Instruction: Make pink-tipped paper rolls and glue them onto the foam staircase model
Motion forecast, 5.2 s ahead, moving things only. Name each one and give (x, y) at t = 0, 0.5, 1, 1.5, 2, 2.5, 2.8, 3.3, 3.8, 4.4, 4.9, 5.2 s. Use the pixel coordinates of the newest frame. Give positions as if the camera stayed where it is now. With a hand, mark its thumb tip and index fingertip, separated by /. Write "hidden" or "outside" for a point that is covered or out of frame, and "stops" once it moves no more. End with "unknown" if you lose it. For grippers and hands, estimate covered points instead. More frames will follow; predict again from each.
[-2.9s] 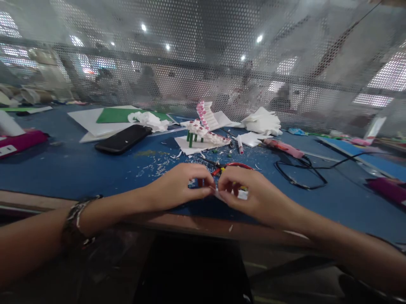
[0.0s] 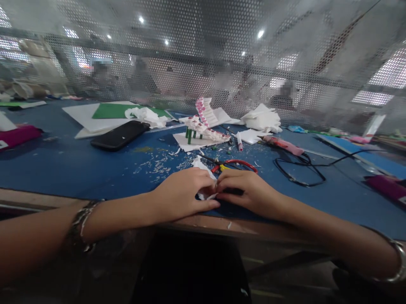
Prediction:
small piece of white tissue paper: (206, 179) (210, 182) (210, 183) (210, 181) (214, 173) (218, 162) (219, 159) (219, 164) (225, 164) (232, 163) (229, 170) (225, 168)
left hand: (219, 203)/(210, 199) (207, 192)/(203, 195) (213, 199)/(206, 192) (207, 187)/(201, 190) (213, 189)/(207, 188) (226, 153)/(221, 157) (227, 148)/(224, 155) (228, 149)/(227, 155) (227, 152)/(226, 156) stops
right hand: (217, 196)/(216, 199) (217, 189)/(220, 194) (219, 194)/(217, 193) (217, 186)/(217, 192) (217, 189)/(218, 189) (228, 155)/(228, 153) (229, 153)/(230, 147) (228, 156)/(227, 152) (229, 154)/(229, 156) (235, 150)/(233, 152) (233, 157)/(232, 159) (230, 163)/(227, 159)

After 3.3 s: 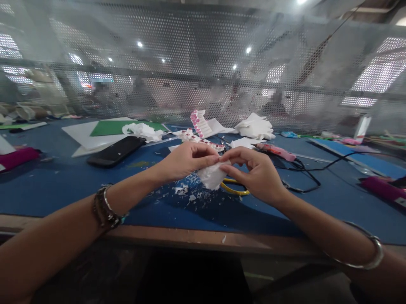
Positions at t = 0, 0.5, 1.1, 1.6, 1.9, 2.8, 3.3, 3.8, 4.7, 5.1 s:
small piece of white tissue paper: (213, 175) (219, 175) (224, 173) (222, 180) (219, 178) (216, 180) (220, 182) (221, 181) (216, 177) (222, 177)
left hand: (220, 160)/(220, 165) (220, 163)/(219, 167) (223, 164)/(220, 164) (223, 164)/(221, 167) (222, 164)/(222, 166) (223, 166)/(222, 169) (224, 168)/(223, 171) (227, 172)/(226, 169) (224, 165)/(220, 167) (222, 167)/(220, 169)
right hand: (220, 167)/(220, 163) (222, 164)/(222, 166) (226, 160)/(225, 162) (225, 167)/(224, 169) (223, 173)/(219, 170) (227, 174)/(223, 172) (224, 173)/(225, 176) (225, 169)/(230, 168) (224, 174)/(223, 171) (226, 168)/(224, 172)

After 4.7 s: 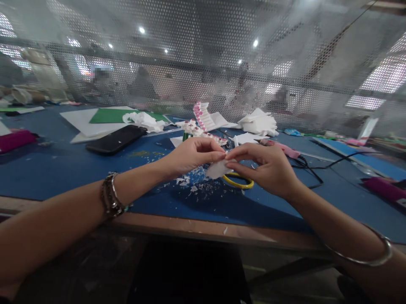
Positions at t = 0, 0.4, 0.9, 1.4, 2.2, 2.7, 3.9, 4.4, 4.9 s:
small piece of white tissue paper: (219, 169) (224, 170) (225, 170) (226, 169) (222, 171) (225, 170) (237, 155) (233, 166) (232, 169)
right hand: (227, 167)/(226, 163) (229, 161)/(227, 165) (226, 159)/(230, 161) (230, 160)/(231, 159) (229, 162)/(228, 166) (226, 164)/(231, 162) (240, 146)/(243, 147) (231, 153)/(233, 154) (228, 157)/(231, 157)

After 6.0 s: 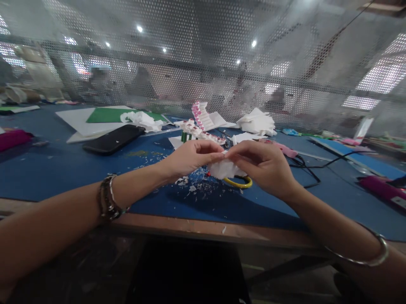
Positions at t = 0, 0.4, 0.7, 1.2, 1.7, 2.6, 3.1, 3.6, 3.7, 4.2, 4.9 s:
right hand: (231, 158)/(224, 159) (227, 162)/(221, 157) (230, 162)/(219, 160) (229, 161)/(226, 164) (229, 157)/(234, 159) (233, 157)/(240, 159) (232, 156)/(239, 159) (233, 158)/(241, 162) (232, 159)/(240, 163) (234, 161)/(231, 163) (233, 164)/(224, 165)

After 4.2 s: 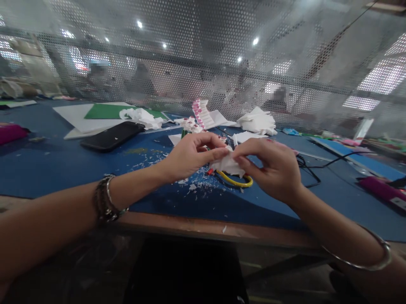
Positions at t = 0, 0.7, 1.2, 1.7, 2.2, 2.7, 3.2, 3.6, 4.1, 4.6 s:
small piece of white tissue paper: (228, 164) (222, 166) (224, 164) (227, 159) (227, 154) (227, 156) (234, 151) (230, 155) stops
left hand: (231, 153)/(225, 154) (228, 156)/(222, 161) (229, 158)/(225, 160) (224, 153)/(231, 153) (229, 145)/(231, 139) (231, 147)/(225, 146) (234, 155)/(237, 151) (222, 148)/(231, 149) (232, 153)/(233, 150) (227, 149)/(221, 148)
right hand: (235, 159)/(231, 162) (234, 162)/(224, 164) (230, 156)/(232, 159) (231, 151)/(234, 154) (233, 146)/(236, 145) (232, 152)/(234, 150) (235, 149)/(238, 151) (236, 154)/(229, 154) (237, 152)/(234, 154) (239, 158)/(233, 154)

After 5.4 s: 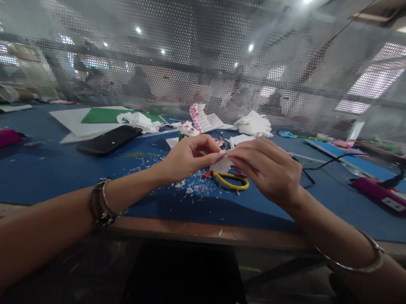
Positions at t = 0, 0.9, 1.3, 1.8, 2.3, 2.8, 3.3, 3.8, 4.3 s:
small piece of white tissue paper: (222, 163) (228, 170) (227, 164) (220, 165) (219, 165) (223, 167) (228, 164) (227, 161) (224, 158)
left hand: (223, 158)/(217, 158) (223, 166)/(223, 166) (223, 157)/(225, 159) (220, 157)/(220, 158) (221, 156)/(218, 159) (222, 159)/(220, 162) (224, 156)/(231, 159) (223, 157)/(231, 157) (223, 155)/(227, 152)
right hand: (235, 161)/(225, 163) (229, 161)/(231, 164) (235, 157)/(231, 158) (228, 159)/(224, 157) (229, 158)/(225, 161) (229, 157)/(230, 161) (230, 157)/(235, 159) (230, 157)/(230, 159) (229, 159)/(230, 162)

